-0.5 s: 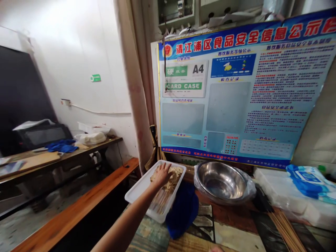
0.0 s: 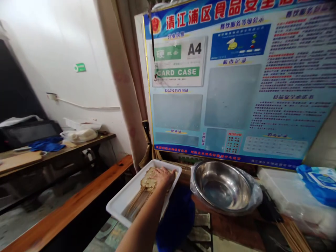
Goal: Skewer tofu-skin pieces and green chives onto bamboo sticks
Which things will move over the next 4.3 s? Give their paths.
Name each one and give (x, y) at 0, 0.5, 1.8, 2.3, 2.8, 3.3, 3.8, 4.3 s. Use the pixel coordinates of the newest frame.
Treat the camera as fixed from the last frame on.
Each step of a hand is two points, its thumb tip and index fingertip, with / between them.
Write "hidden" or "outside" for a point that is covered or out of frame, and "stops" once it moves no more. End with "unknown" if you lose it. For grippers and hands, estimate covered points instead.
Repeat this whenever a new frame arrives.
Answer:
blue cloth: (177, 217) (177, 217) (158, 161) (155, 178) (161, 191) (162, 194) (159, 195) (158, 192)

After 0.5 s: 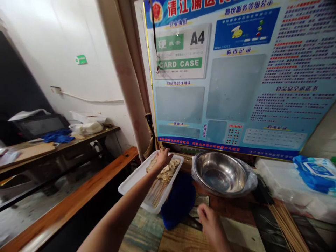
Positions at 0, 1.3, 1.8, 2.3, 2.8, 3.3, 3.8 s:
blue cloth: (179, 200) (162, 149) (160, 164) (166, 176) (167, 179) (164, 180) (163, 177)
right hand: (198, 208)/(196, 217) (191, 151)/(192, 149) (177, 143)/(178, 142) (179, 159)/(176, 158) (168, 161)/(172, 159) (168, 163)/(173, 158) (168, 173)/(172, 166)

